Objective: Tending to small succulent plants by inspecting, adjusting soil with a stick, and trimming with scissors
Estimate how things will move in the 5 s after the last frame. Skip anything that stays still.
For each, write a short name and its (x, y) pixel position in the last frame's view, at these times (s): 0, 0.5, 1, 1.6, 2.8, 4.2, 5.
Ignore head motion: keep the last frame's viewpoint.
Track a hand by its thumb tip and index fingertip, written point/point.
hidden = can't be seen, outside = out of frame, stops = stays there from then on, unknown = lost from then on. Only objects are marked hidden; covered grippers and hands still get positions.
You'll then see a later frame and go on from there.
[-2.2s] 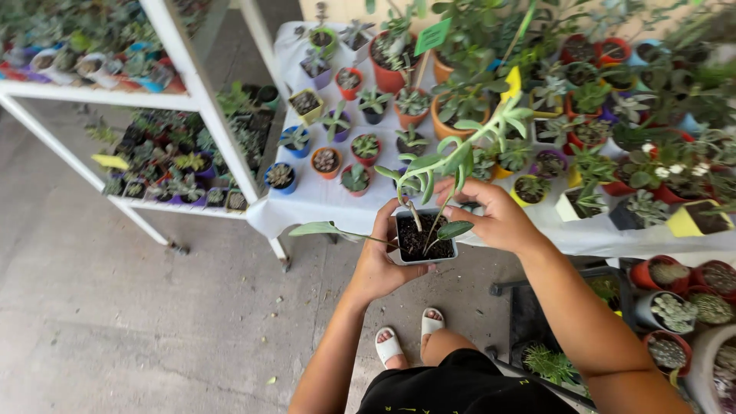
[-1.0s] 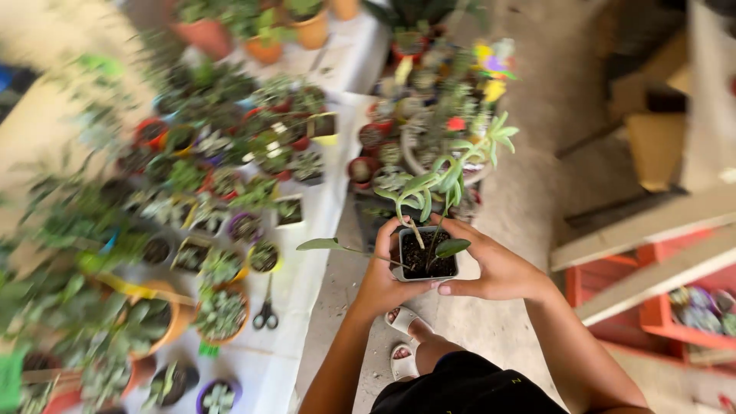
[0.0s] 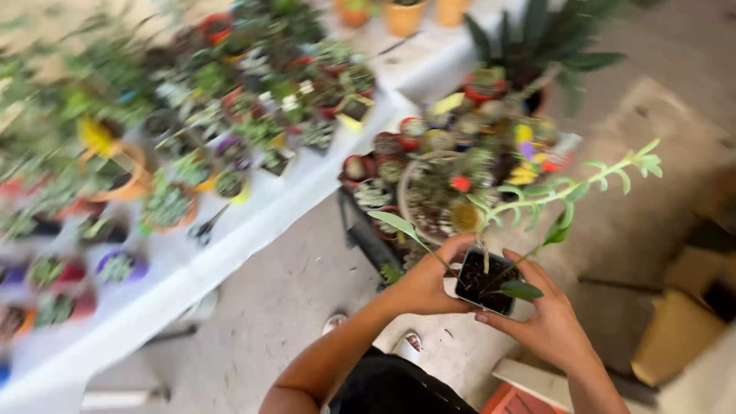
leggy succulent in square gray pot: (488, 278) (228, 262) (85, 292) (162, 228) outside outside outside
black-handled scissors: (207, 228) (207, 228) (207, 228) (236, 260) outside outside outside
left hand: (475, 308)/(479, 241) (245, 292)/(190, 243) (116, 307)/(39, 292) (178, 258)/(126, 215) outside outside outside
right hand: (480, 317)/(502, 252) (287, 226)/(280, 219) (211, 252)/(191, 216) (235, 264)/(224, 259) outside outside outside

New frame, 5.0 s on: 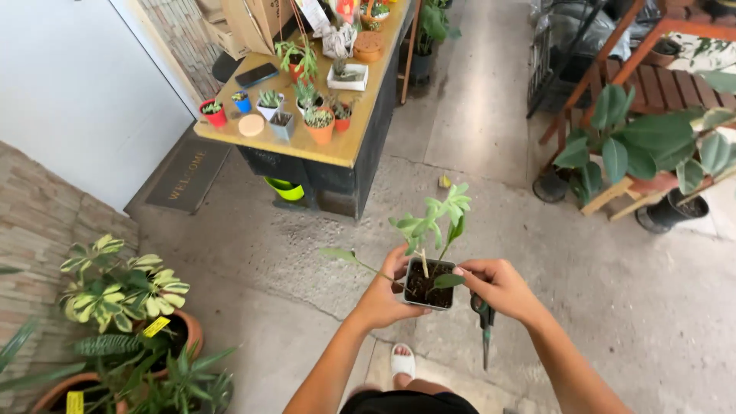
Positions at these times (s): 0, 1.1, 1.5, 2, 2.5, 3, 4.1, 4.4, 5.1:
leggy succulent in square gray pot: (429, 281) (377, 79) (363, 77) (357, 97) (357, 94) (355, 95) (369, 28) stops
black-handled scissors: (485, 322) (401, 87) (386, 95) (379, 102) (378, 97) (404, 98) (395, 53) (405, 44) (406, 47)
left hand: (425, 312)/(408, 248) (370, 67)/(350, 60) (353, 51)/(341, 35) (351, 79)/(339, 79) (355, 77)/(340, 68) (347, 76)/(336, 79) (376, 21)/(361, 23) (403, 25)/(393, 26) (399, 36)/(390, 33)
right hand: (459, 273)/(449, 274) (389, 70)/(389, 75) (368, 81)/(368, 88) (364, 88)/(364, 95) (360, 85)/(362, 93) (394, 93)/(397, 95) (409, 49)/(400, 46) (409, 59)/(398, 60) (415, 61)/(399, 48)

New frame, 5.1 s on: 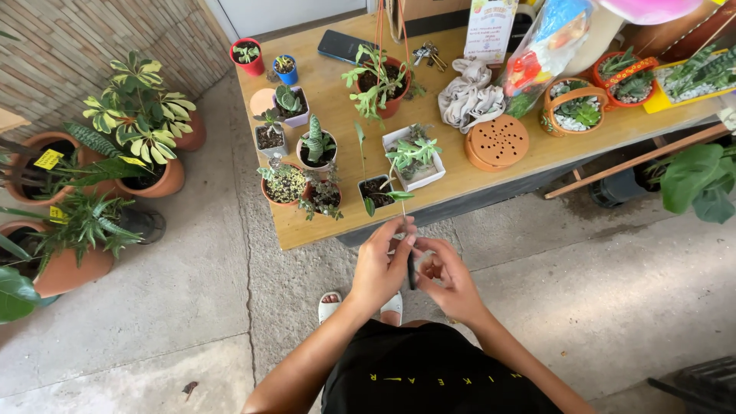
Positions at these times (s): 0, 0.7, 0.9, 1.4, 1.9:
leggy succulent in square gray pot: (377, 191) (377, 191) (377, 191) (389, 176) (388, 174)
black-handled scissors: (411, 255) (478, 224) (476, 223) (434, 175) (401, 159)
left hand: (409, 237)/(410, 218) (432, 170)/(411, 130) (423, 150)/(409, 127) (362, 115)/(357, 106) (347, 121)/(346, 112)
right hand: (410, 277)/(416, 238) (462, 226)/(459, 228) (458, 226)/(457, 226) (416, 181)/(426, 176) (385, 166)/(395, 160)

